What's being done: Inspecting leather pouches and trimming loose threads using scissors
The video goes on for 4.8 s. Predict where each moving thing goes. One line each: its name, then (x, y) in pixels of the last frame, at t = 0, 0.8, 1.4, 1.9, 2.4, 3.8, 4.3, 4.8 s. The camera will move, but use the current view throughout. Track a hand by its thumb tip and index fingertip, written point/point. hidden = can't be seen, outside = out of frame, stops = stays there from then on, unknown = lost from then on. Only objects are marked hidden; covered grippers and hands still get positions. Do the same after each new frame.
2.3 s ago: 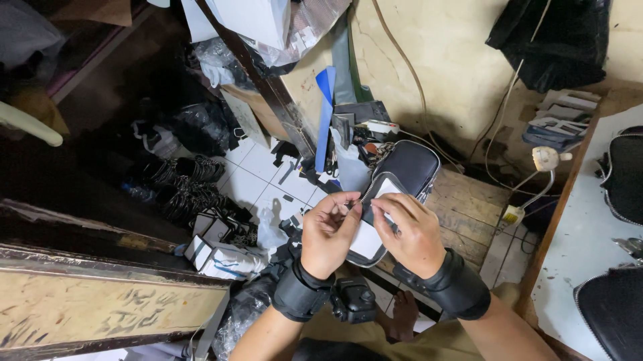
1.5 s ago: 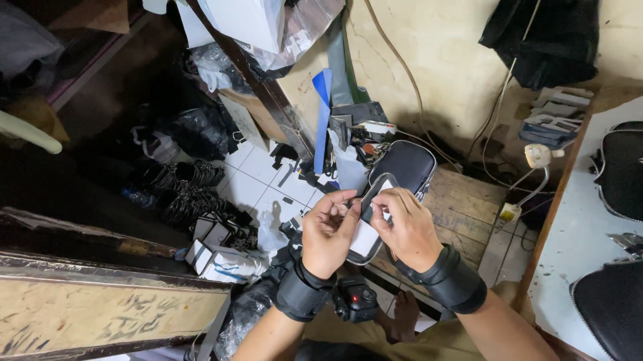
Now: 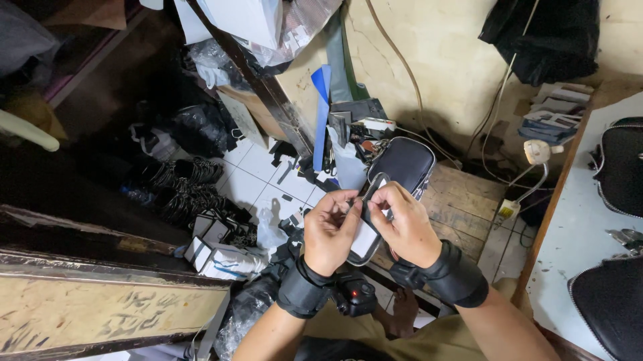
black leather pouch panel with white lining: (368, 221) (366, 220) (367, 220) (366, 221) (361, 218) (327, 226) (310, 234) (311, 230)
orange-handled scissors: hidden hidden hidden hidden (393, 244) (393, 244) (414, 234) (413, 233)
left hand: (358, 206)/(356, 193) (355, 205)/(353, 195) (357, 205)/(354, 194) (356, 204)/(354, 192) (339, 199)/(336, 190) (306, 221)/(305, 210) (293, 232)/(291, 221) (291, 228)/(288, 217)
right hand: (371, 205)/(377, 205) (367, 207)/(372, 203) (369, 206)/(374, 203) (367, 210)/(372, 203) (382, 193)/(392, 181) (394, 221)/(397, 208) (425, 245)/(425, 213) (421, 250)/(429, 221)

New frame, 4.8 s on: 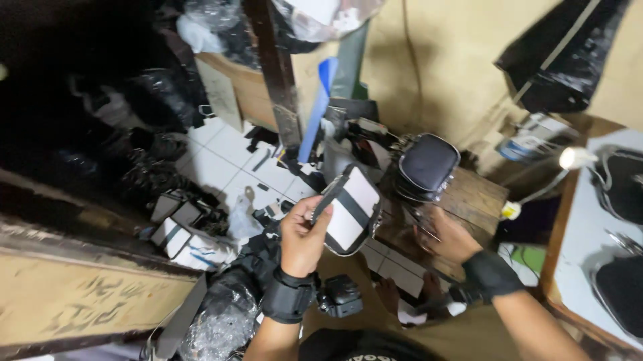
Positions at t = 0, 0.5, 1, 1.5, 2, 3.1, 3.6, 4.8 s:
black leather pouch panel with white lining: (350, 210) (353, 207) (360, 211) (362, 213) (364, 214) (360, 216) (352, 212) outside
orange-handled scissors: (422, 223) (402, 224) (394, 230) (401, 226) (403, 226) (422, 217) (410, 222) (428, 233)
left hand: (329, 206)/(325, 195) (332, 204)/(332, 195) (342, 206)/(340, 197) (338, 207)/(334, 193) (337, 208)/(336, 195) (338, 209)/(334, 196) (331, 208)/(326, 194) (399, 210)/(401, 198)
right hand: (421, 240)/(429, 214) (408, 243)/(406, 211) (404, 242)/(399, 211) (409, 238)/(408, 219) (409, 243)/(407, 213) (419, 236)/(421, 205) (418, 234)/(411, 217) outside

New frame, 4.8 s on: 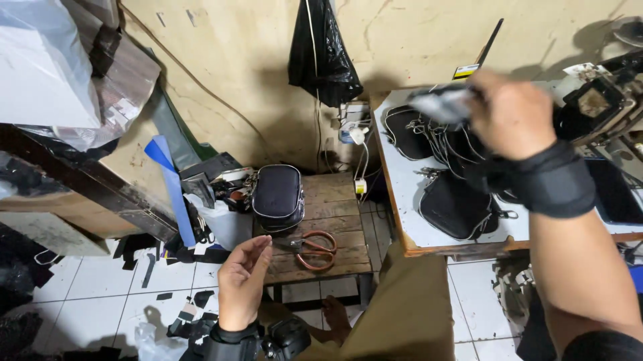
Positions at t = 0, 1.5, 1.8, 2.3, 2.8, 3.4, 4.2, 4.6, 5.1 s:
black leather pouch panel with white lining: (276, 192) (279, 187) (283, 182) (280, 202) (280, 219) (272, 218) (279, 220) stops
left hand: (268, 252)/(265, 240) (292, 223)/(287, 215) (280, 204)/(278, 208) (230, 230)/(228, 227) (245, 217)/(245, 220) (254, 215)/(255, 220) (260, 216)/(262, 220) stops
right hand: (464, 97)/(472, 87) (302, 181)/(297, 170) (305, 178)/(302, 167) (293, 178)/(276, 153) (287, 194)/(267, 174) (271, 211)/(267, 205) (281, 204)/(277, 206) (281, 205)/(277, 200) (279, 209)/(279, 212)

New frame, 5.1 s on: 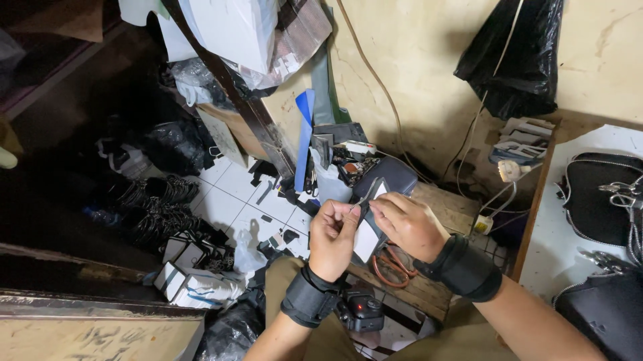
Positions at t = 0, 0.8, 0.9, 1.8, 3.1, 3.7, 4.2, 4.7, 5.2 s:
left hand: (357, 208)/(357, 212) (354, 207)/(353, 212) (353, 206)/(352, 211) (351, 203)/(350, 209) (348, 203)/(348, 207) (348, 203)/(348, 208) (346, 202)/(346, 208) (349, 204)/(348, 209) (344, 200)/(342, 206)
right hand: (375, 207)/(374, 209) (379, 205)/(378, 208) (380, 205)/(378, 204) (370, 215)/(367, 216) (364, 215)/(361, 215) (367, 217)/(368, 219) (365, 216)/(361, 214) (369, 219)/(365, 221) (370, 217)/(364, 207)

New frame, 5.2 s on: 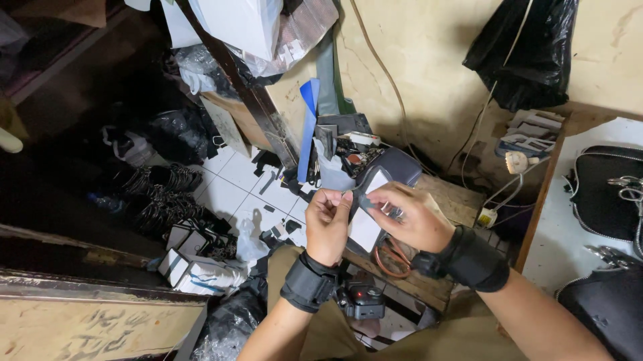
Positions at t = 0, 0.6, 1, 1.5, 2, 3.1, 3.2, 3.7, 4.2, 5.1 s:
black leather pouch panel with white lining: (369, 212) (372, 214) (370, 215) (372, 216) (369, 212) (367, 213) (360, 211) (321, 216) (318, 216) (328, 214)
orange-handled scissors: (389, 255) (389, 255) (389, 255) (389, 255) (389, 255) (389, 255) (389, 255) (389, 255) (389, 245) (362, 217)
left hand: (347, 192)/(346, 198) (354, 197)/(353, 202) (351, 197)/(351, 201) (353, 197)/(353, 202) (351, 194)/(350, 199) (350, 195)/(349, 199) (339, 194)/(338, 199) (293, 207)/(293, 212) stops
right hand: (374, 210)/(368, 200) (367, 211)/(369, 209) (371, 210)/(366, 204) (367, 214)/(365, 212) (373, 206)/(371, 203) (368, 210)/(367, 207) (376, 207)/(376, 206) (392, 243)/(398, 232) (398, 259)/(389, 225) (381, 228)/(368, 206)

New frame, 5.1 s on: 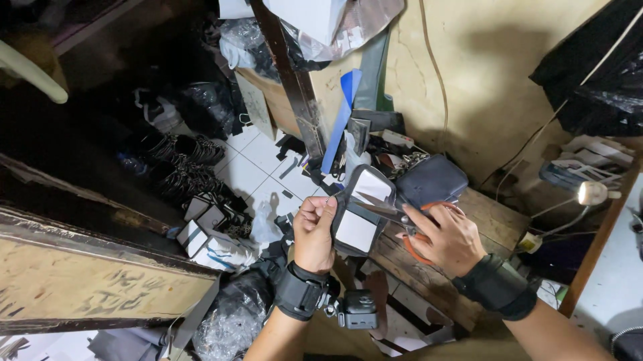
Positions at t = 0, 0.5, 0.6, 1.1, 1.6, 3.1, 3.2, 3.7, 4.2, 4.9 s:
black leather pouch panel with white lining: (363, 211) (367, 213) (367, 213) (366, 213) (369, 213) (365, 204) (366, 204) (364, 206) (335, 200) (366, 203)
orange-handled scissors: (404, 221) (406, 223) (406, 223) (404, 224) (405, 225) (401, 228) (400, 227) (405, 229) (416, 238) (424, 261)
left hand: (329, 198)/(330, 203) (332, 199)/(333, 205) (332, 199)/(333, 205) (333, 199)/(334, 205) (336, 201)/(336, 205) (333, 194)/(334, 201) (333, 195)/(333, 200) (333, 195)/(335, 200) (303, 195)/(304, 201) (332, 201)/(331, 203)
right hand: (414, 233)/(405, 209) (409, 235)/(399, 208) (410, 236)/(399, 209) (410, 240)/(399, 212) (408, 240)/(396, 211) (401, 246)/(395, 220) (404, 244)/(396, 219) (403, 241)/(397, 217) (421, 248)/(421, 231) (400, 224)/(400, 223)

